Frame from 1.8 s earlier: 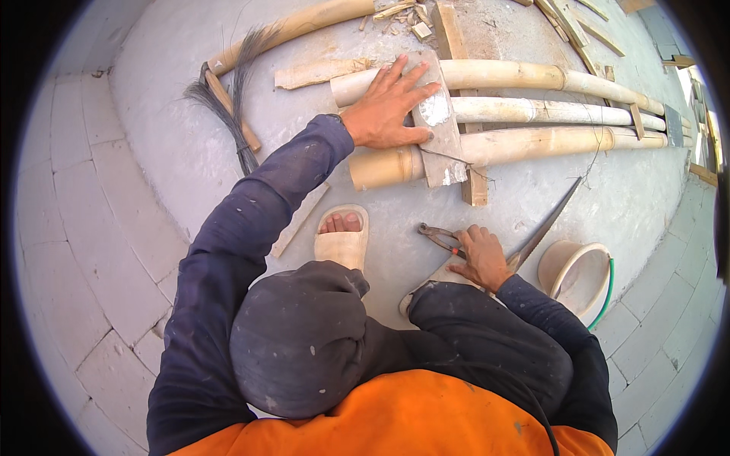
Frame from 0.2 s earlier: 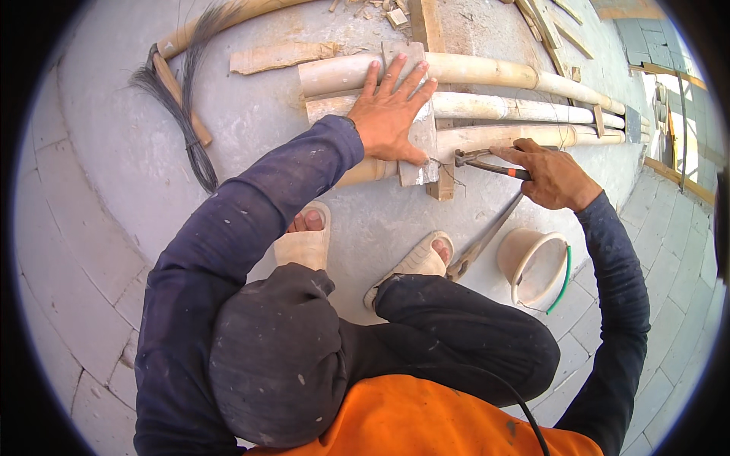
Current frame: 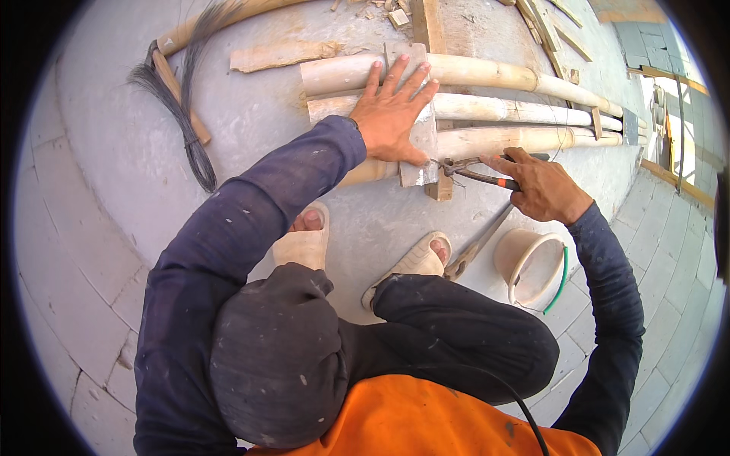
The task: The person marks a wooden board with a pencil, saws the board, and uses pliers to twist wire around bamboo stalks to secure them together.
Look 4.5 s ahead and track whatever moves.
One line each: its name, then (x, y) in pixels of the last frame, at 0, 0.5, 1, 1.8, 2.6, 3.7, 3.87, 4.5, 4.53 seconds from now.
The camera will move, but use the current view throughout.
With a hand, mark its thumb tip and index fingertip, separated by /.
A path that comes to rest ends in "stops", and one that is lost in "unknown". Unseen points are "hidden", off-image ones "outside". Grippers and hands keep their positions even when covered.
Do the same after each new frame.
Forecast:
pliers with orange-banded black handles: (490, 170) (490, 170) (481, 200) (486, 178) (482, 177) (474, 200) (475, 195) (485, 199) (485, 200)
right hand: (520, 194)/(489, 156) (511, 184)/(490, 157) (473, 201)/(484, 224) (509, 200)/(511, 165) (511, 203)/(510, 167) (491, 231)/(490, 207) (500, 234)/(501, 193) (513, 196)/(496, 215) (510, 195)/(495, 209)

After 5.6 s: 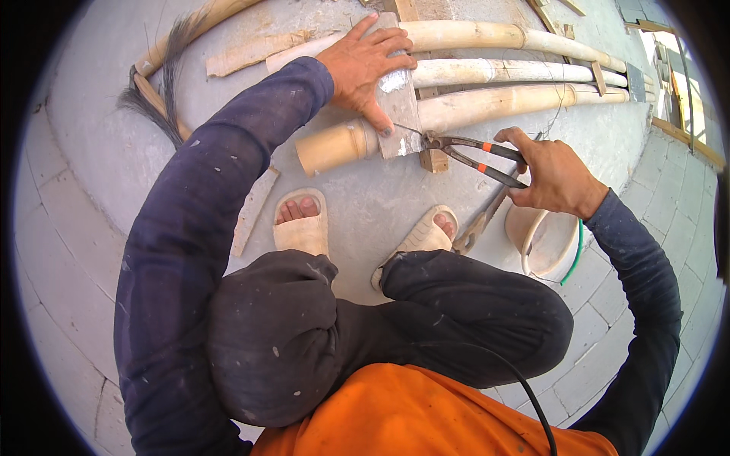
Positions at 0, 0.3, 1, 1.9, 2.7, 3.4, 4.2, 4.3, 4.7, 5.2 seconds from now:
pliers with orange-banded black handles: (476, 154) (479, 145) (478, 151) (466, 188) (451, 175) (435, 194) (448, 198) stops
long thin bent piece of tie wire: (561, 93) (561, 93) (561, 93) (561, 93) (561, 93) (561, 93) (571, 80) (570, 104) (576, 69) (549, 98)
left hand: (381, 124)/(412, 62) (383, 123)/(413, 61) (379, 125)/(409, 62) (366, 134)/(402, 63) (360, 138)/(401, 62) (354, 137)/(388, 61) (459, 93)/(527, 60) (507, 102)/(572, 89) (549, 88)/(614, 81) (536, 95)/(507, 81)
right hand: (516, 187)/(507, 142) (519, 166)/(517, 143) (503, 177)/(495, 146) (468, 215)/(439, 213) (445, 198)/(437, 198) (430, 213)/(430, 213) (566, 133)/(564, 127) (569, 142)/(571, 133) (574, 152)/(568, 130) (575, 134)/(552, 125)

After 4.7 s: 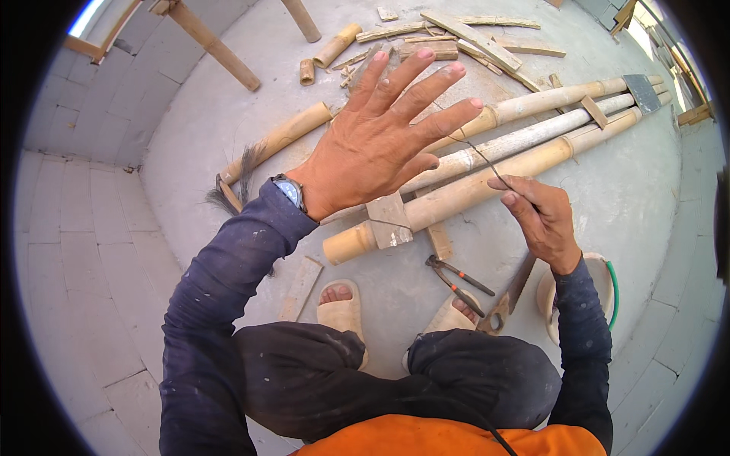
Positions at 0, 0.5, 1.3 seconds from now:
long thin bent piece of tie wire: (459, 129) (461, 163) (439, 97)
left hand: (439, 157)/(474, 117) (440, 167)/(427, 166) (379, 126)/(384, 111)
right hand: (502, 197)/(494, 180) (513, 181)/(501, 184) (438, 83)/(427, 92)

